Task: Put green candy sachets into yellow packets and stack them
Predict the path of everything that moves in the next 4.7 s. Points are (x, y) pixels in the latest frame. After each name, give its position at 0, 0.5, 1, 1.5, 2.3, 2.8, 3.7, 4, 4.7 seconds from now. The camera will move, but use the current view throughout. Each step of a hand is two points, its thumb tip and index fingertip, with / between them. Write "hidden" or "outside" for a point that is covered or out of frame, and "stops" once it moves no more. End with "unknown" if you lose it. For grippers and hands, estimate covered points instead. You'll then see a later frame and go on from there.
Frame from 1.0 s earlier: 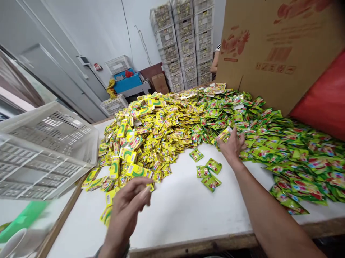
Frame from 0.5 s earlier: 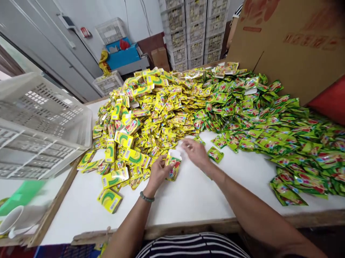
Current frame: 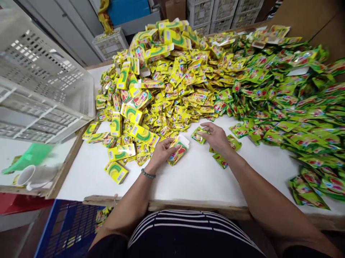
yellow candy box: (177, 151) (177, 154) (177, 152) (179, 158) (180, 158) (182, 157) (177, 150) (179, 153) (180, 156)
green candy sachet: (200, 135) (184, 141) (179, 141) (193, 149) hidden hidden hidden hidden hidden
yellow candy sachet: hidden hidden (198, 124) (189, 144) (187, 146) hidden hidden hidden hidden
left hand: (182, 146)/(178, 142) (181, 146)/(178, 144) (179, 145)/(176, 141) (185, 150)/(184, 144) (188, 154)/(186, 144) (189, 153)/(186, 143) (180, 141)/(175, 136) (183, 145)/(177, 139) (183, 146)/(180, 141)
right hand: (196, 133)/(198, 126) (185, 137)/(186, 134) (193, 125)/(196, 121) unknown

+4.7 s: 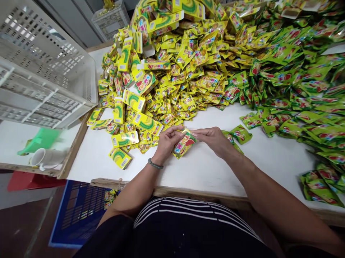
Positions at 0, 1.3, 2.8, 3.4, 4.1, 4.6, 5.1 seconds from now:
yellow candy box: (184, 145) (192, 167) stops
yellow candy box: (147, 124) (163, 121) (173, 138) (175, 142) (182, 141) (183, 138) (179, 140)
green candy sachet: (228, 137) (204, 132) (179, 127) (183, 131) hidden hidden hidden
yellow candy sachet: hidden hidden (189, 105) (191, 128) (189, 131) hidden hidden
left hand: (188, 134)/(184, 129) (163, 123)/(163, 111) (179, 132)/(178, 131) (182, 138)/(180, 132) (188, 137)/(184, 130) (187, 130)/(181, 123) (188, 136)/(182, 126)
right hand: (191, 135)/(187, 134) (204, 125)/(208, 126) (187, 106)/(194, 113) (191, 128)/(195, 122) (193, 129)/(191, 126) (191, 129)/(190, 119) (187, 132)/(187, 134)

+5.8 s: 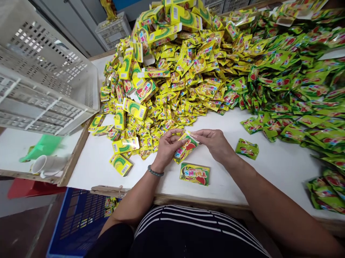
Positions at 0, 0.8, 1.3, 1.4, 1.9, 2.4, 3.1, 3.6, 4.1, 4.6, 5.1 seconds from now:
yellow candy box: (185, 148) (182, 147) (177, 149) (184, 155) (195, 192) stops
yellow candy box: (135, 109) (135, 109) (135, 109) (135, 109) (135, 109) (135, 109) (135, 109) (132, 112) (132, 119) (184, 137) (185, 147)
green candy sachet: (230, 157) (230, 157) (230, 157) (226, 155) (209, 147) (205, 137) (190, 143) (199, 136) (198, 135) (205, 124) (197, 132)
yellow candy sachet: hidden hidden hidden hidden (179, 133) (181, 137) (185, 149) (188, 140) (188, 138) (198, 126) (192, 136)
left hand: (189, 141)/(182, 132) (183, 137)/(180, 131) (180, 137)/(175, 131) (187, 143)/(183, 136) (183, 139)/(182, 134) (185, 133)/(179, 132) (192, 148)/(189, 131) (140, 110)/(125, 107) (139, 121)/(127, 108) (185, 134)/(184, 131) (195, 145)/(193, 139)
right hand: (190, 136)/(189, 137) (190, 134)/(181, 133) (184, 144)/(177, 136) (191, 141)/(185, 139) (204, 142)/(206, 143) (203, 131)/(205, 133) (187, 143)/(187, 140) (189, 140)/(192, 141) (191, 137)/(194, 138) (200, 126)/(201, 124) (192, 134)/(197, 135)

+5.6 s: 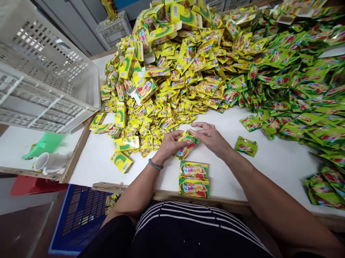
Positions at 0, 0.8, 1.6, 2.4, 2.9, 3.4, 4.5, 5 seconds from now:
yellow candy box: (185, 147) (182, 147) (179, 134) (180, 142) (183, 143) (182, 144) (194, 151) (198, 150)
green candy sachet: (246, 146) (246, 146) (246, 146) (246, 146) (246, 146) (246, 146) (246, 146) (228, 168)
left hand: (194, 144)/(191, 137) (190, 139)/(187, 135) (182, 129)/(176, 119) (187, 136)/(177, 126) (190, 139)/(183, 131) (185, 134)/(183, 130) (172, 129)/(173, 127) (195, 157)/(192, 145)
right hand: (190, 132)/(189, 139) (184, 139)/(184, 142) (187, 132)/(186, 124) (187, 134)/(183, 130) (190, 133)/(187, 132) (192, 138)/(183, 136) (219, 141)/(222, 138) (231, 173)/(226, 160)

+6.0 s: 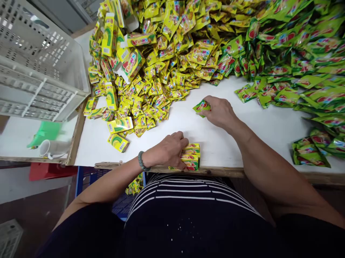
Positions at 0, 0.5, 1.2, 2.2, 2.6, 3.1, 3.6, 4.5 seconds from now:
yellow candy box: (190, 156) (183, 133) (177, 122) hidden hidden hidden hidden hidden
yellow candy box: (188, 165) (183, 139) (177, 127) hidden hidden hidden hidden hidden
yellow candy box: (190, 148) (184, 128) (175, 116) hidden hidden hidden hidden hidden
green candy sachet: (202, 108) (200, 108) (202, 109) (200, 115) (202, 107) (201, 103) (189, 117) (191, 114)
yellow candy sachet: hidden hidden hidden hidden (144, 125) (180, 110) (182, 121) (182, 115)
left hand: (186, 169)/(185, 152) (190, 144)/(184, 128) (189, 129)/(176, 116) unknown
right hand: (200, 112)/(202, 107) (200, 101)/(201, 94) (176, 133)/(170, 113) (197, 117)/(195, 108) (197, 109)/(196, 105) (195, 101)/(198, 100) (184, 116)/(189, 112) (187, 114)/(193, 116)

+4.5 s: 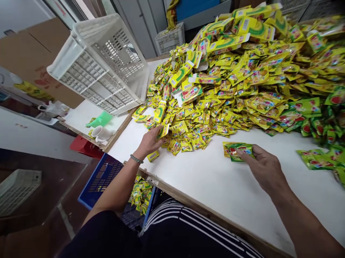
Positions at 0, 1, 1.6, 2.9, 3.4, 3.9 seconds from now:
yellow candy box: (161, 132) (220, 161) (218, 160) (215, 159) (215, 158) (223, 175)
green candy sachet: (240, 152) (240, 148) (227, 152) hidden hidden hidden
left hand: (162, 140)/(166, 127) (231, 158)/(228, 154) (231, 161)/(227, 152) (225, 152)/(215, 142) (223, 150)/(221, 143) (234, 163)/(231, 154)
right hand: (236, 151)/(241, 156) (235, 144)/(238, 146) (231, 146)/(229, 150) (223, 150)/(221, 151) (227, 153)/(221, 150) (264, 141)/(259, 138)

